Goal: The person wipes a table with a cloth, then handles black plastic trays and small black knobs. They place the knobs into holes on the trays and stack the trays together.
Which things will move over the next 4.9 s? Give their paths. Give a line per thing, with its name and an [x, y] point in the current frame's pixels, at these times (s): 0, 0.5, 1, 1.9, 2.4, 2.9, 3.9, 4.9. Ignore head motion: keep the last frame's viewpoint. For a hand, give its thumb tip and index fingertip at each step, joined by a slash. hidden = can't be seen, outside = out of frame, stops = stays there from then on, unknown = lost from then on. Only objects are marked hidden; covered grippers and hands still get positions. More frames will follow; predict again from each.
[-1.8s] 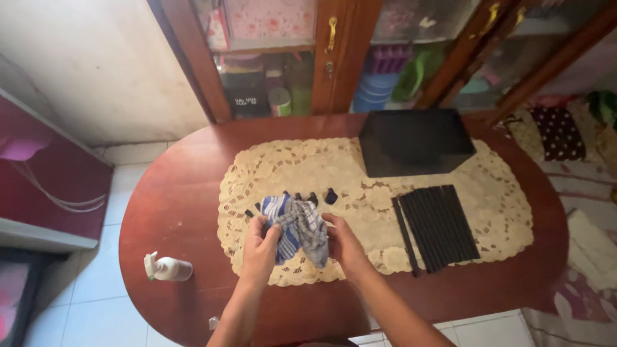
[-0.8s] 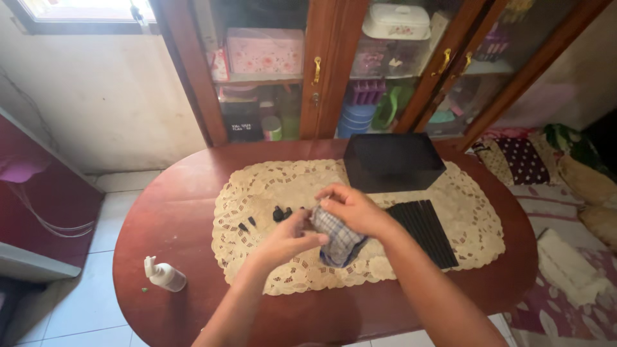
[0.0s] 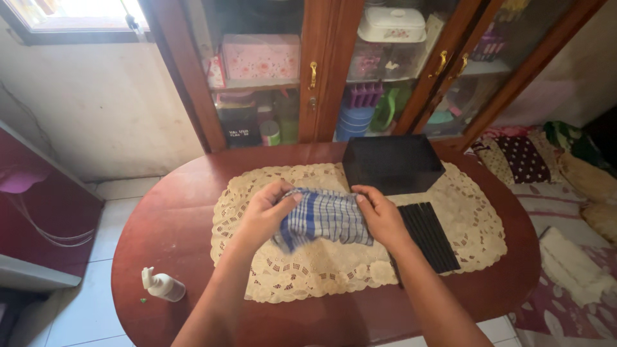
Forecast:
blue and white checked cloth: [323, 218] [341, 219] [337, 216] [327, 226] [321, 234] [313, 233] [243, 304] [169, 316]
left hand: [298, 198]/[298, 197] [298, 213]/[288, 182] [323, 195]/[335, 196] [317, 232]/[317, 212] [297, 212]/[317, 212] [306, 231]/[293, 209] [221, 322]/[220, 317] [189, 342]/[165, 321]
right hand: [359, 198]/[356, 189] [361, 185]/[357, 180] [370, 185]/[377, 173] [336, 220]/[334, 199] [352, 227]/[342, 230] [324, 230]/[326, 212] [256, 297]/[257, 283] [181, 346]/[169, 324]

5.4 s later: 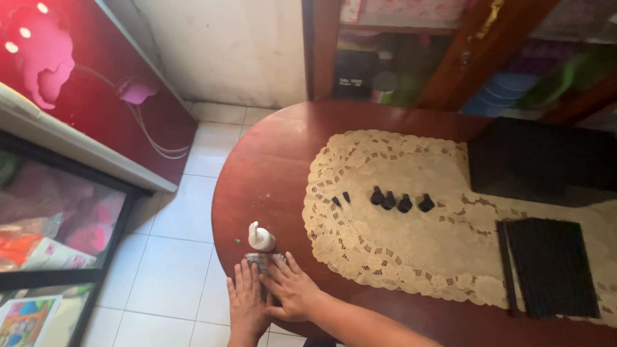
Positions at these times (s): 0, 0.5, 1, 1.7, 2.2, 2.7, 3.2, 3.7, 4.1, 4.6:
blue and white checked cloth: [263, 266] [266, 270] [282, 267] hidden hidden hidden hidden hidden hidden hidden
black perforated plastic tray: [550, 156] [550, 156] [550, 156] [550, 156] [550, 156] [569, 154] [552, 157] [528, 154] stops
left hand: [271, 291]/[252, 266] [271, 290]/[252, 260] [335, 294]/[334, 279] [438, 205]/[429, 203] [451, 150]/[435, 160] [500, 153]/[489, 155] [470, 165]/[466, 168] [442, 167]/[441, 175] [457, 160]/[449, 162] [450, 162]/[447, 163]
right hand: [268, 313]/[266, 275] [277, 304]/[278, 264] [503, 296]/[499, 290] [550, 256]/[547, 256] [602, 188]/[592, 191] [586, 185]/[570, 189] [573, 191]/[557, 194] [547, 190]/[537, 189] [558, 182]/[544, 187] [562, 179]/[547, 187]

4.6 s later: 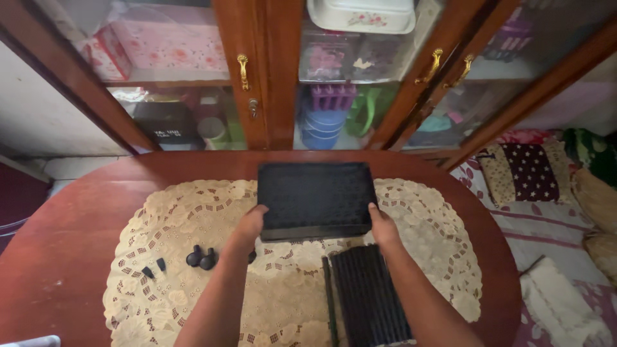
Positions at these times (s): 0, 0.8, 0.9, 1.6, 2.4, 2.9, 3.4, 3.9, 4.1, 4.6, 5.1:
black perforated plastic tray: [316, 196] [333, 185] [331, 184] [326, 187] [319, 199] [318, 199] [321, 199] [321, 198] [313, 188] [203, 187] [195, 200]
black perforated plastic tray: hidden hidden hidden hidden hidden hidden hidden hidden [277, 205] [277, 205] [275, 186]
left hand: [265, 207]/[271, 206] [277, 190]/[282, 189] [278, 190]/[283, 186] [260, 183]/[268, 188] [267, 208]/[266, 206] [265, 207]/[262, 199] [270, 210]/[266, 210] [267, 205]/[263, 212] [254, 193]/[250, 203] [142, 197]/[147, 209] [135, 210]/[138, 216]
right hand: [372, 205]/[371, 212] [390, 207]/[377, 203] [387, 208]/[373, 205] [385, 215]/[370, 210] [376, 220]/[370, 217] [376, 216]/[376, 211] [377, 214]/[376, 212] [378, 213]/[381, 210] [374, 206]/[376, 197] [366, 195]/[377, 191] [373, 213]/[378, 211]

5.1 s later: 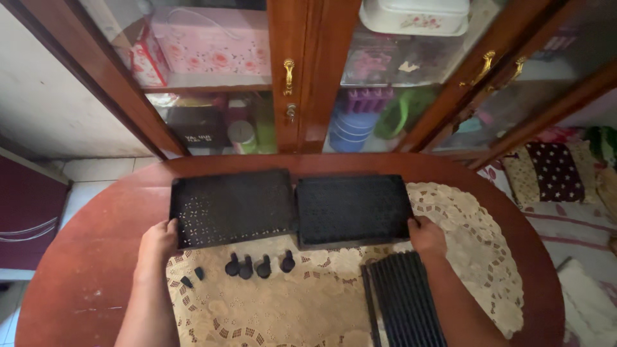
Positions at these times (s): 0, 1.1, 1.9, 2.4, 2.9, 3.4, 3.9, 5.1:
black perforated plastic tray: [233, 208] [236, 219] [239, 241] hidden hidden hidden hidden hidden
black perforated plastic tray: [353, 207] [365, 206] [248, 202] [219, 219] [226, 219] [228, 221] [231, 222] [237, 215]
left hand: [174, 220]/[176, 225] [181, 230]/[166, 234] [197, 219]/[195, 212] [167, 239]/[165, 228] [176, 240]/[176, 240] [177, 240]/[177, 241] [178, 239]/[177, 244] [191, 222]/[175, 217]
right hand: [412, 220]/[415, 217] [431, 219]/[433, 223] [335, 198]/[338, 202] [292, 218]/[298, 223] [294, 223]/[299, 225] [294, 225]/[300, 225] [296, 226]/[302, 228] [335, 213]/[342, 217]

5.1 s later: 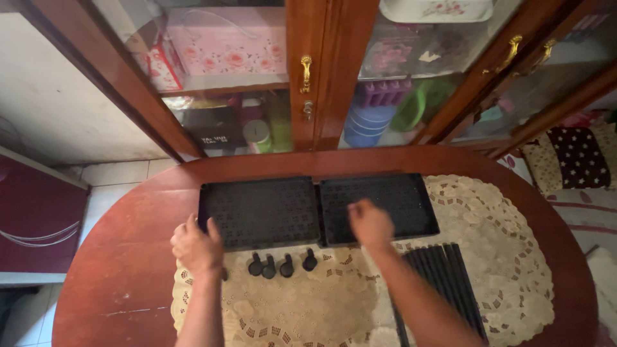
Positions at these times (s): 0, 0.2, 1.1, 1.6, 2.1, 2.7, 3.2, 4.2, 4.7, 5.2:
black perforated plastic tray: [378, 206] [378, 206] [377, 187] [275, 194] [256, 206] stops
black perforated plastic tray: hidden hidden [393, 221] [393, 221] [393, 221] [393, 221] [393, 221] [390, 216] [433, 228] outside
left hand: [212, 219]/[196, 215] [265, 213]/[260, 215] [321, 202]/[315, 201] [212, 211]/[207, 209] [193, 225]/[189, 221] [195, 225]/[191, 219] [192, 224]/[178, 219] [283, 334]/[280, 314] [311, 336]/[299, 313] [260, 287]/[293, 287]
right hand: [353, 206]/[360, 210] [411, 202]/[417, 200] [442, 207]/[443, 206] [343, 201]/[346, 203] [317, 217]/[320, 220] [318, 218]/[323, 219] [355, 214]/[359, 218] [426, 220]/[427, 224] [472, 233]/[474, 237] [453, 293]/[453, 286]

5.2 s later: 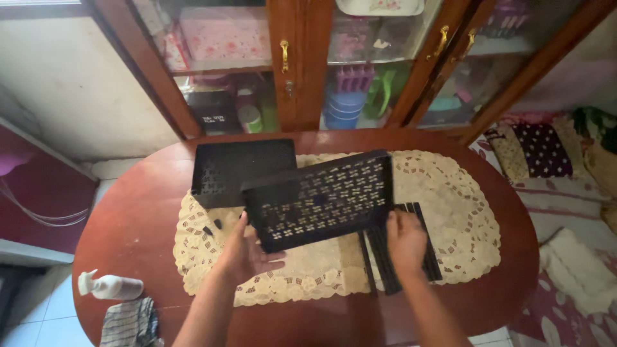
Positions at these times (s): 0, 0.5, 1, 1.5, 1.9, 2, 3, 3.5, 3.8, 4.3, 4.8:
black perforated plastic tray: [320, 200] [279, 251] [277, 269] [276, 266] [276, 275] [275, 276] [279, 269] [275, 272] stops
small black caster wheel knob: [290, 218] [290, 218] [290, 218] [290, 218] [290, 218] [290, 218] [290, 218] [290, 218] [292, 218] [293, 210] [307, 213]
left hand: [244, 212]/[272, 224] [204, 231]/[220, 217] [221, 243]/[207, 220] [226, 242]/[215, 228] [231, 256]/[214, 255] [232, 256]/[216, 255] [250, 261]/[222, 247] [279, 289]/[265, 259] [280, 291]/[266, 261] [276, 279]/[265, 257] [297, 224]/[297, 201]
right hand: [393, 214]/[395, 212] [374, 224]/[351, 219] [353, 234]/[353, 219] [347, 235]/[347, 227] [332, 252]/[337, 249] [329, 254]/[335, 252] [328, 252]/[335, 250] [304, 221]/[311, 222] [284, 217]/[300, 218] [287, 216]/[299, 206] [309, 226]/[325, 209]

